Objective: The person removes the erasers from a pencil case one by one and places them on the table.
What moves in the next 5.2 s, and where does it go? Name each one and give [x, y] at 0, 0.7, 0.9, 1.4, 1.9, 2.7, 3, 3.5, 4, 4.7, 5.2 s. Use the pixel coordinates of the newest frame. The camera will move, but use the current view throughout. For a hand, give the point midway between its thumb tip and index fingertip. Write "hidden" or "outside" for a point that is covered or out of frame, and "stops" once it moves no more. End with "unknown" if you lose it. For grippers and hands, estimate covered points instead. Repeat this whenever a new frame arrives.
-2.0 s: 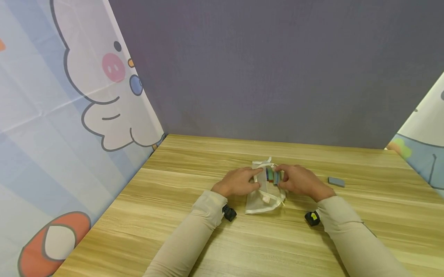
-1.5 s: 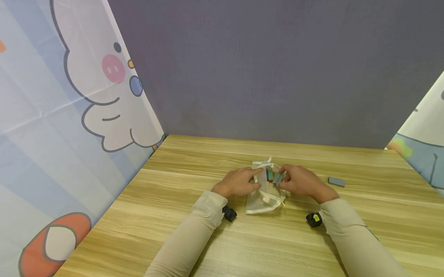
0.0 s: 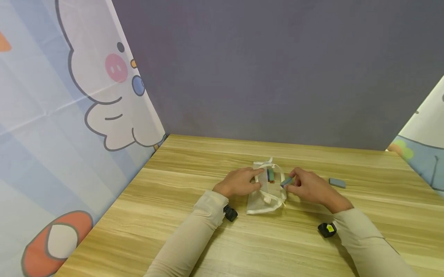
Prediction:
blue eraser in gray-green sleeve: [287, 182] [295, 179] [296, 179] [300, 176] [303, 176] [309, 172] [311, 172] [312, 171] [313, 172] stops
right hand: [288, 184] [297, 181] [299, 180] [304, 178] [306, 178] [313, 174] [316, 173] [318, 173] [319, 173] [322, 174] [323, 177]

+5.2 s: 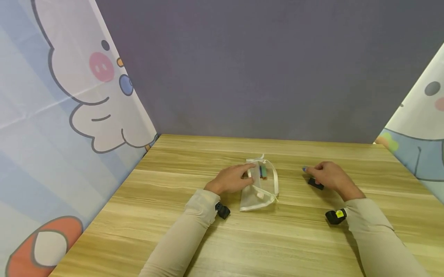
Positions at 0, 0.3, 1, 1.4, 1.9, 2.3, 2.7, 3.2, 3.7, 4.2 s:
right hand: [314, 172] [315, 173] [317, 174] [317, 176] [317, 175] [313, 174] [307, 175] [304, 176] [298, 176] [292, 176]

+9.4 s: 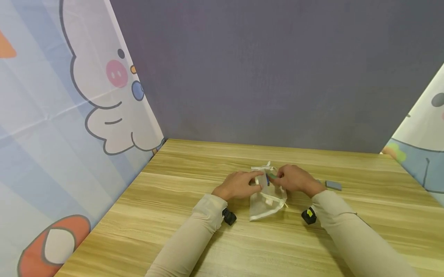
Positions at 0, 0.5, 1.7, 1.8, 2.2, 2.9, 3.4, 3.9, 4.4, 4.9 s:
orange and green eraser: [272, 176] [272, 177] [275, 179] [275, 179] [276, 178] [284, 178] [289, 177] [294, 178] [298, 179] [303, 181]
right hand: [276, 184] [277, 184] [284, 183] [284, 183] [286, 183] [292, 183] [298, 181] [302, 181] [308, 183] [312, 185]

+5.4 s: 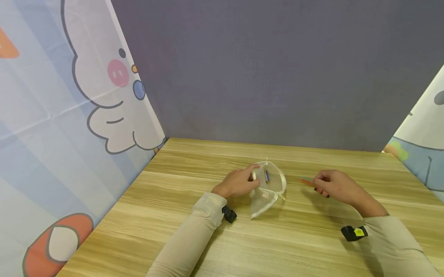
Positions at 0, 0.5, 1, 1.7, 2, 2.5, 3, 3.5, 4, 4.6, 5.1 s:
orange and green eraser: [307, 182] [312, 182] [314, 185] [325, 184] [331, 184] [338, 189] [340, 190] [341, 193] stops
right hand: [317, 186] [322, 188] [323, 189] [337, 189] [343, 188] [350, 192] [353, 195] [356, 194] [357, 190] [352, 189] [341, 187]

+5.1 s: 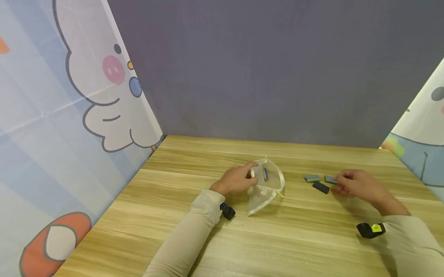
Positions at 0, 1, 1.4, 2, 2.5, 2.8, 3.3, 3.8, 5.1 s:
white mesh pencil case: [266, 186] [265, 187] [266, 187] [265, 187] [266, 187] [266, 187] [266, 188] [259, 196] [261, 192]
left hand: [259, 173] [259, 173] [259, 174] [259, 174] [259, 174] [259, 174] [259, 174] [254, 181] [256, 177]
right hand: [339, 184] [324, 184] [319, 183] [308, 182] [299, 185] [295, 181] [290, 180] [278, 190] [269, 183]

